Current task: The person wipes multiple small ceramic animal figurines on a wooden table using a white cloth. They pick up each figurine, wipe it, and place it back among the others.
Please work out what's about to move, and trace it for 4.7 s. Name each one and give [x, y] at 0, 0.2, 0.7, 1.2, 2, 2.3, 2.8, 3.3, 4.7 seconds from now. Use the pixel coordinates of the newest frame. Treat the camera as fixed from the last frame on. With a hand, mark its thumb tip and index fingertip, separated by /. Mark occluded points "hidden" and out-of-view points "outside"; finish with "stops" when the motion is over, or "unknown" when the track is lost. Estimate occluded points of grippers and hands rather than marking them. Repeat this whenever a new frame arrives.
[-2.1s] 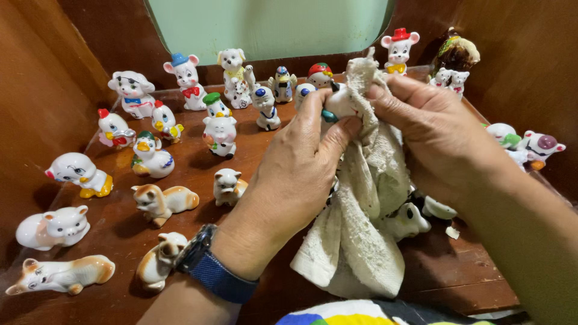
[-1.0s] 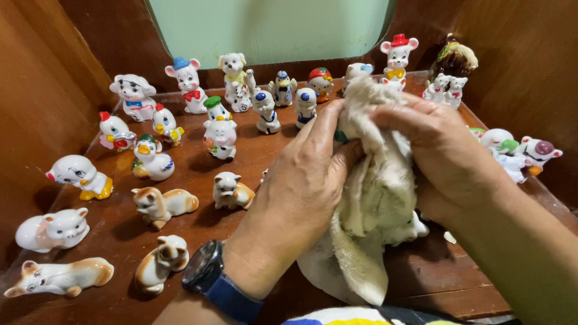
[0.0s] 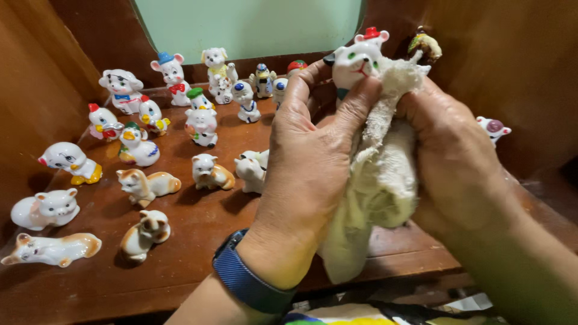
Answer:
white cloth: [377, 172] [391, 176] [369, 204] [324, 215] [275, 225] [277, 214] [273, 213] [277, 209] [270, 232]
white cat figurine with teal collar: [354, 79] [370, 97] [323, 154] [279, 172] [239, 178] [239, 185] [235, 179] [243, 177] [230, 194]
left hand: [372, 80]/[362, 57] [402, 107]/[365, 72] [349, 156]/[321, 129] [289, 172]/[297, 155] [245, 194]/[241, 147] [250, 197]/[238, 153] [255, 191]/[236, 151] [259, 187]/[243, 150] [197, 168]/[232, 179]
right hand: [407, 84]/[359, 73] [413, 100]/[380, 86] [366, 155]/[344, 146] [328, 167]/[311, 157] [274, 190]/[279, 161] [277, 177]/[275, 158] [274, 175]/[264, 161] [280, 166]/[272, 162] [256, 206]/[249, 190]

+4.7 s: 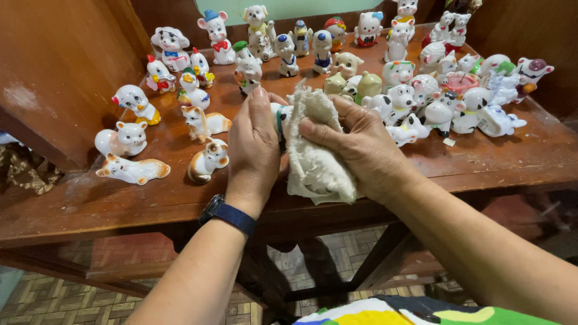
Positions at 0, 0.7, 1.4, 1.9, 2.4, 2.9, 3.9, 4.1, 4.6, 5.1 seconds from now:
white cat figurine with teal collar: [281, 120] [296, 116] [298, 112] [300, 110] [298, 104] [293, 104] [275, 97] [290, 97] [301, 107] [306, 112]
left hand: [257, 90]/[281, 110] [282, 90]/[289, 91] [291, 93]/[285, 95] [317, 107]/[307, 93] [293, 94]/[297, 89] [276, 91]/[288, 87] [292, 102]/[255, 60] [305, 109]/[286, 79] [309, 117]/[300, 87] [313, 125]/[302, 90]
right hand: [307, 123]/[299, 114] [319, 108]/[303, 113] [327, 101]/[303, 101] [334, 101]/[312, 103] [332, 101]/[312, 110] [331, 102]/[310, 108] [325, 107]/[306, 98] [331, 99]/[311, 80] [331, 104]/[311, 101] [338, 94]/[312, 96]

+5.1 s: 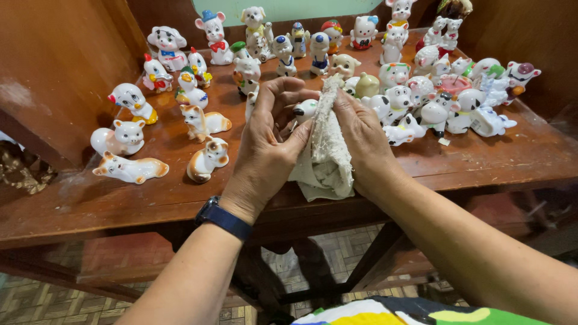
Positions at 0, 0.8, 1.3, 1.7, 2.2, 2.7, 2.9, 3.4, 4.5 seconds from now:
white cloth: [325, 149] [316, 160] [310, 164] [306, 167] [301, 174] [301, 174] [301, 175] [302, 177] [302, 172]
white cat figurine with teal collar: [305, 111] [294, 101] [274, 90] [368, 22] [364, 53] stops
left hand: [313, 123]/[301, 89] [306, 106]/[293, 82] [286, 85]/[271, 63] outside [365, 46]/[372, 40] [375, 49]/[368, 40] [394, 32]/[394, 5] [403, 39]/[399, 22] [374, 38]/[369, 24]
right hand: [337, 93]/[310, 96] [318, 112]/[309, 108] [309, 119]/[311, 111] [302, 123]/[301, 120] [300, 127]/[293, 116] [294, 127]/[288, 116] [295, 125]/[287, 111] [294, 123]/[288, 108] [297, 125]/[291, 121]

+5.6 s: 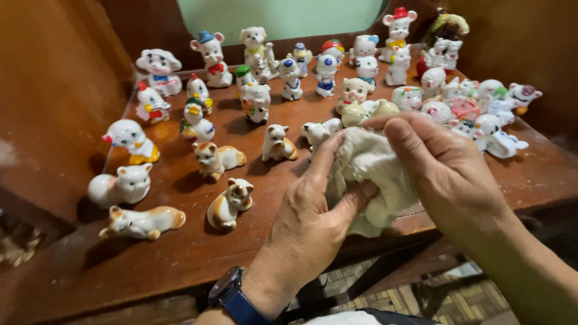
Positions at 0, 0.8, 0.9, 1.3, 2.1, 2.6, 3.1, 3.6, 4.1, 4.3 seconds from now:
white cloth: [372, 176] [402, 185] [408, 183] [384, 169] [311, 176] [332, 179] [345, 189] stops
white dog figurine with black ears and spots: [485, 131] [485, 131] [485, 131] [488, 133] [364, 156] [345, 135] [330, 118] [322, 105] [332, 107] [320, 102]
left hand: [373, 189]/[351, 133] [381, 179]/[381, 167] [396, 176]/[395, 154] [363, 158]/[362, 152] [273, 160]/[299, 147] [295, 156]/[323, 154] [298, 152]/[334, 167] [308, 152]/[337, 167] stops
right hand: [398, 130]/[366, 138] [508, 101]/[509, 95] [500, 107]/[503, 101] [496, 139]/[500, 124] [356, 173]/[352, 158] [381, 152]/[351, 129] [331, 127]/[329, 114] [309, 106]/[319, 101] [327, 122]/[319, 98] [311, 118]/[311, 95]

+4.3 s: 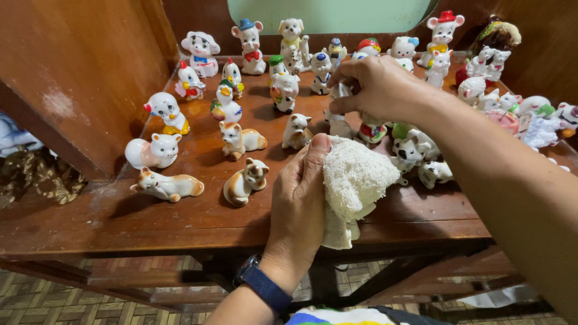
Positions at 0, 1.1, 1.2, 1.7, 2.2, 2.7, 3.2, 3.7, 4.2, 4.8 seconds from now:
white cloth: [356, 181] [359, 180] [360, 181] [363, 184] [383, 203] [404, 214] [406, 220] [405, 216] [419, 206] [420, 211]
white dog figurine with black ears and spots: [340, 95] [329, 98] [326, 95] [325, 102] stops
blue-white animal group figurine on a flat base: [544, 162] [544, 162] [544, 162] [544, 162] [544, 162] [530, 165] [522, 165] stops
pale blue-white textured figurine: [542, 132] [542, 132] [542, 132] [542, 132] [542, 132] [542, 132] [548, 129] [553, 133] [556, 170] [556, 170]
white and green figurine: [536, 107] [536, 107] [536, 107] [536, 107] [536, 107] [536, 107] [536, 107] [536, 107] [536, 107] [545, 116]
white bear figurine with purple hat: [568, 117] [568, 117] [568, 117] [568, 117] [568, 117] [568, 117] [568, 117] [568, 117] [568, 117] outside
left hand: [319, 138]/[348, 158] [325, 137]/[350, 158] [326, 137]/[353, 159] [331, 138]/[354, 159] [362, 150]/[368, 178] [398, 164]/[394, 175] [395, 168]/[390, 185] [395, 166]/[392, 177] [411, 154]/[407, 175] [413, 158]/[403, 177]
right hand: [332, 112]/[335, 89] [336, 107]/[316, 89] [327, 111]/[316, 84] [326, 113]/[320, 85] [547, 122]/[552, 114] [523, 180]/[555, 161] [552, 137]/[577, 149] [566, 147]/outside [564, 129]/outside [539, 120]/[571, 113]

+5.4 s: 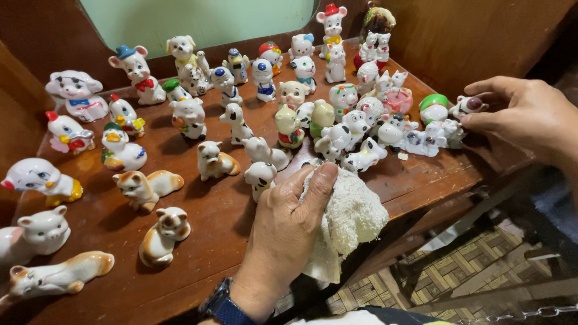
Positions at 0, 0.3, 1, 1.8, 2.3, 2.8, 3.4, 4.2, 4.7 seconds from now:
white cloth: [350, 217] [351, 218] [346, 215] [350, 212] [349, 213] [356, 217] [358, 164] [406, 70] [396, 79]
white sheep figurine: [367, 77] [367, 77] [367, 77] [367, 77] [379, 64] [374, 105] [333, 102] [354, 134] [359, 137]
left hand: [336, 169]/[324, 188] [329, 168]/[328, 196] [327, 165]/[326, 195] [330, 164]/[326, 189] [329, 175]/[341, 151] [362, 168]/[355, 140] [346, 132]/[322, 96] [361, 139]/[356, 148] [366, 145]/[357, 157]
right hand: [465, 119]/[472, 92] [456, 114]/[470, 89] [395, 88]/[393, 67] [380, 79]/[375, 52] [378, 73]/[391, 53] [370, 102]/[369, 91] [347, 169]/[360, 108] [421, 81]/[421, 79] [419, 85]/[409, 85]

